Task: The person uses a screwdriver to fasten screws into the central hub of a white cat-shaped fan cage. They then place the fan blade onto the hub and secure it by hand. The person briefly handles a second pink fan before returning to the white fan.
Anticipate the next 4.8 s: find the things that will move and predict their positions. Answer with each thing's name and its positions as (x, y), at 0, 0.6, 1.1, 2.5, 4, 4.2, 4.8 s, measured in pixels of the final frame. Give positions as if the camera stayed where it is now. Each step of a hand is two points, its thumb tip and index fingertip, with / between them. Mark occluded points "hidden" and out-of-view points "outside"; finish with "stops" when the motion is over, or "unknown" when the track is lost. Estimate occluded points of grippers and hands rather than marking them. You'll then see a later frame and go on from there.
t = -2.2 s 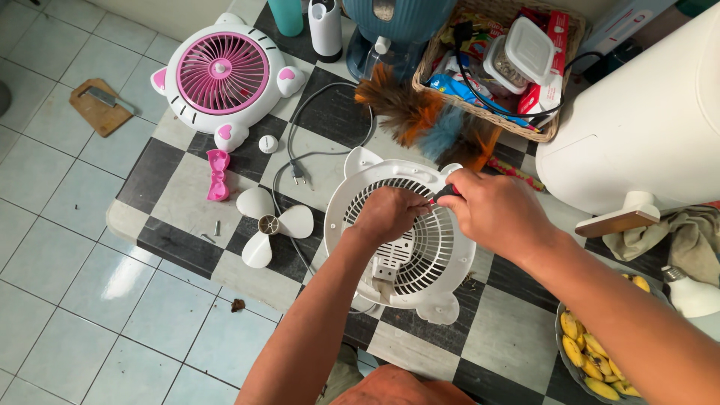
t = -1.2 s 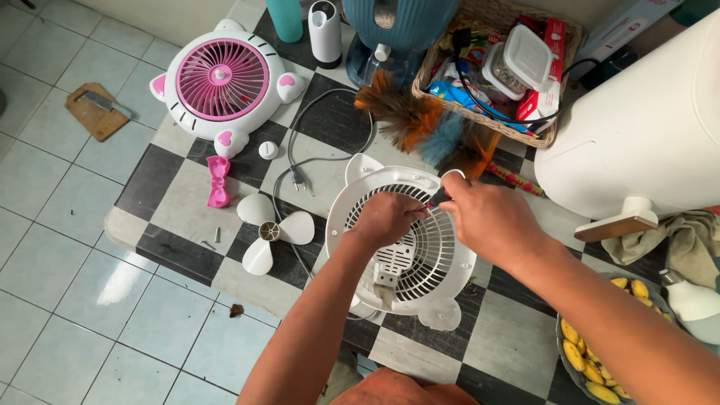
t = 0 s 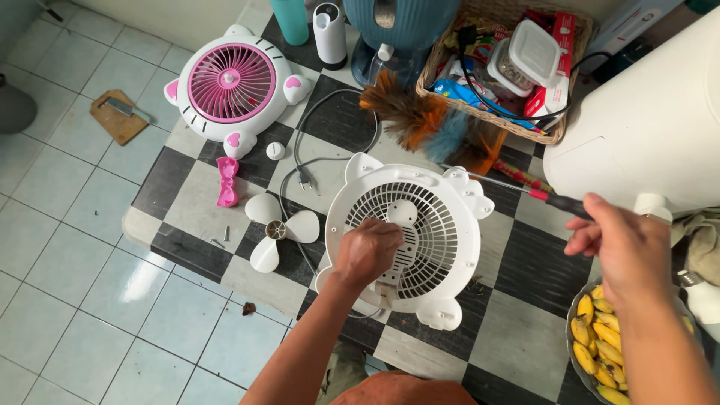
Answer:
black and red screwdriver: (538, 195) (547, 219) (462, 235) (451, 257) (435, 259) (416, 258) (385, 257)
small metal screw: (226, 233) (226, 233) (222, 231) (215, 263) (214, 272) (229, 269) (282, 257)
left hand: (396, 240)/(400, 239) (317, 239)/(309, 250) (225, 235)/(218, 230) (371, 244)/(364, 231) (216, 283)/(213, 283) (226, 261)/(222, 262) (334, 264)/(332, 261)
right hand: (593, 198)/(582, 216) (548, 258)/(528, 256) (462, 275)/(449, 265) (455, 299)/(450, 292) (458, 271)/(467, 249) (435, 272)/(443, 251) (401, 275)/(406, 252)

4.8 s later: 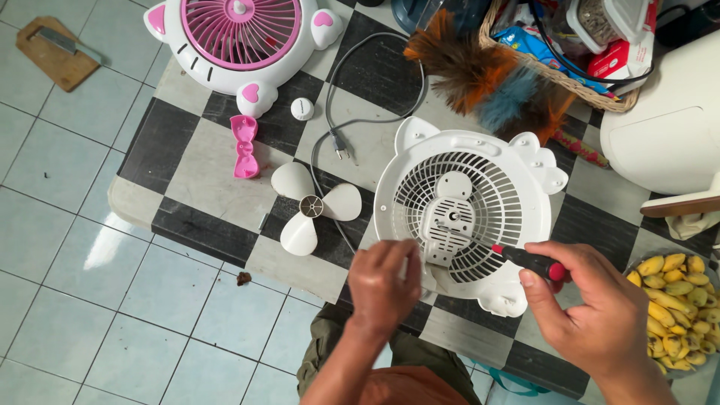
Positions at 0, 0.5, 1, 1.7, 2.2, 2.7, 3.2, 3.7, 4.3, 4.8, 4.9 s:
black and red screwdriver: (501, 250) (501, 248) (506, 247) (503, 243) (499, 240) (492, 217) (483, 210) (478, 217) (481, 217) stops
small metal screw: (351, 242) (429, 231) hidden hidden hidden hidden hidden hidden hidden hidden hidden
left hand: (413, 249)/(413, 246) (427, 248)/(428, 238) (429, 232)/(435, 229) (429, 231)/(433, 230) (429, 231)/(434, 228) (438, 210)/(448, 193) (480, 232)/(465, 211) (466, 231)/(470, 208) (473, 236)/(474, 210) (473, 233)/(475, 211) (472, 231)/(476, 211)
right hand: (523, 270)/(533, 246) (526, 270)/(537, 244) (531, 267)/(542, 243) (529, 264)/(538, 240) (518, 262)/(530, 236) (479, 224)/(531, 226) (464, 223)/(520, 226) (496, 230)/(488, 210) (488, 229)/(505, 213) (488, 234)/(505, 216) (485, 244)/(493, 209)

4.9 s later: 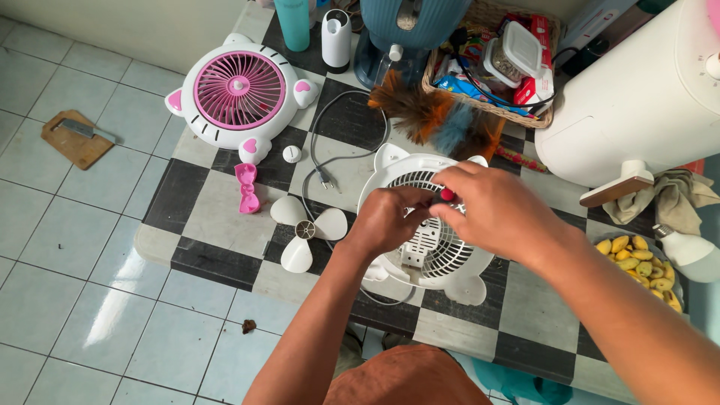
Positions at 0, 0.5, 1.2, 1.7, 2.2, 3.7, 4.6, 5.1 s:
right hand: (437, 212)/(438, 186) (437, 209)/(432, 186) (427, 207)/(458, 194) (435, 205)/(465, 199) (436, 207)/(459, 199) (436, 207)/(457, 198) (438, 211)/(447, 192) (434, 209)/(452, 198)

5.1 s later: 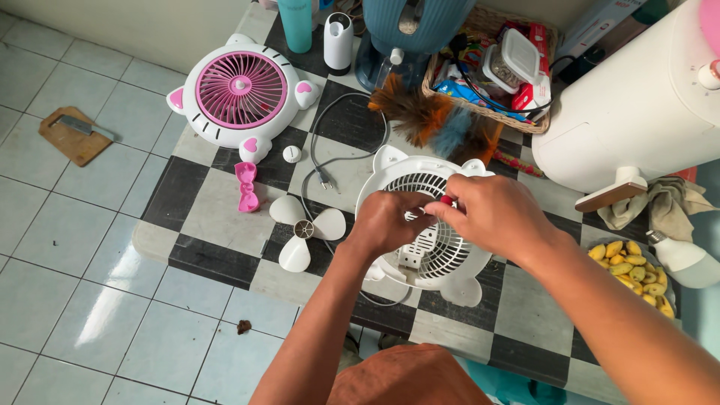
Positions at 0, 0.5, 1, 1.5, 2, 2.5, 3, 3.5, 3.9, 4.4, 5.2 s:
left hand: (432, 219)/(432, 203) (431, 219)/(433, 202) (428, 218)/(431, 203) (429, 219)/(431, 203) (430, 222)/(432, 206) (426, 262)/(410, 244) (457, 310)/(422, 250) stops
right hand: (435, 211)/(453, 201) (439, 208)/(455, 199) (439, 208)/(456, 204) (434, 210)/(451, 206) (438, 216)/(448, 204) (441, 213)/(449, 203) (441, 216)/(453, 207) (450, 213)/(430, 193) (434, 217)/(444, 203) (428, 204)/(434, 199) (422, 211)/(442, 204)

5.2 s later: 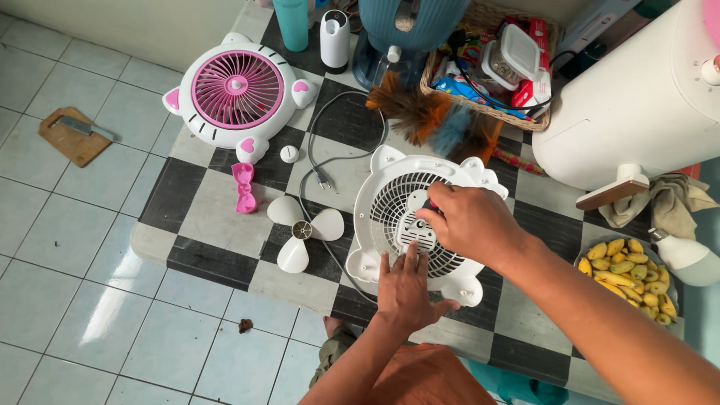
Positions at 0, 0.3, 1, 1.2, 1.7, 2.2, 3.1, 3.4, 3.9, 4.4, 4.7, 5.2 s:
black and red screwdriver: (429, 207) (431, 211) (434, 208) (430, 209) (428, 211) (432, 214) (486, 215) (497, 224) (505, 240) (525, 245) (523, 243) (518, 241)
small metal screw: hidden hidden hidden hidden hidden hidden hidden hidden (252, 248) (362, 242) (434, 238) hidden
left hand: (457, 307)/(420, 250) (457, 307)/(421, 250) (458, 308)/(422, 251) (459, 307)/(421, 250) (460, 306)/(422, 250) (460, 306)/(421, 250) (387, 283)/(384, 270) (263, 266)/(253, 258) (252, 252)/(251, 250) (415, 245)/(406, 233) (437, 241)/(428, 233) (443, 230)/(440, 222)
right hand: (419, 213)/(439, 206) (414, 211)/(444, 214) (424, 211)/(446, 205) (433, 208)/(436, 194) (422, 220)/(441, 211) (417, 209)/(449, 222) (496, 212)/(511, 204) (515, 224)/(526, 210) (526, 247)/(534, 233) (546, 256)/(555, 244) (546, 254)/(553, 239) (540, 250)/(547, 235)

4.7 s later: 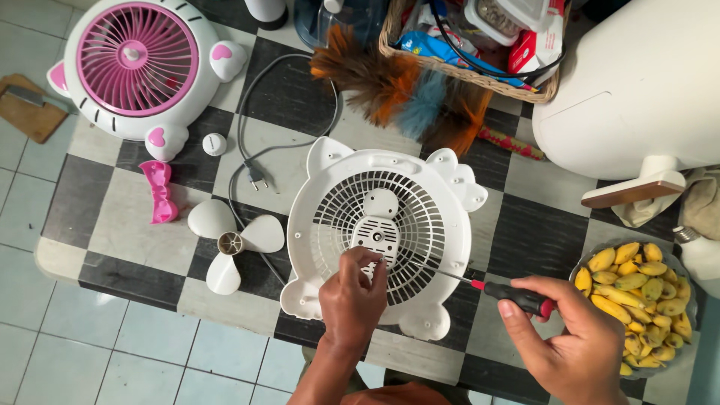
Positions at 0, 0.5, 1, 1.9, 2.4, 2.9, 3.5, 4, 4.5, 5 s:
black and red screwdriver: (479, 285) (476, 278) (473, 278) (462, 277) (454, 277) (447, 276) (417, 263) (414, 278) (422, 262) (436, 267)
left hand: (383, 263)/(369, 256) (390, 249)/(385, 241) (389, 249)/(388, 249) (390, 253)/(388, 251) (390, 253)/(388, 250) (389, 253)/(389, 252) (387, 255)/(388, 252) (384, 261)/(390, 246) (411, 260)/(410, 256) (424, 269)/(432, 256)
right hand: (506, 303)/(519, 285) (501, 294)/(514, 275) (497, 296)/(509, 276) (485, 296)/(500, 276) (474, 297)/(490, 275) (466, 299)/(475, 268) (433, 275)/(427, 242) (408, 277)/(444, 275) (410, 295)/(429, 264) (425, 291)/(450, 260)

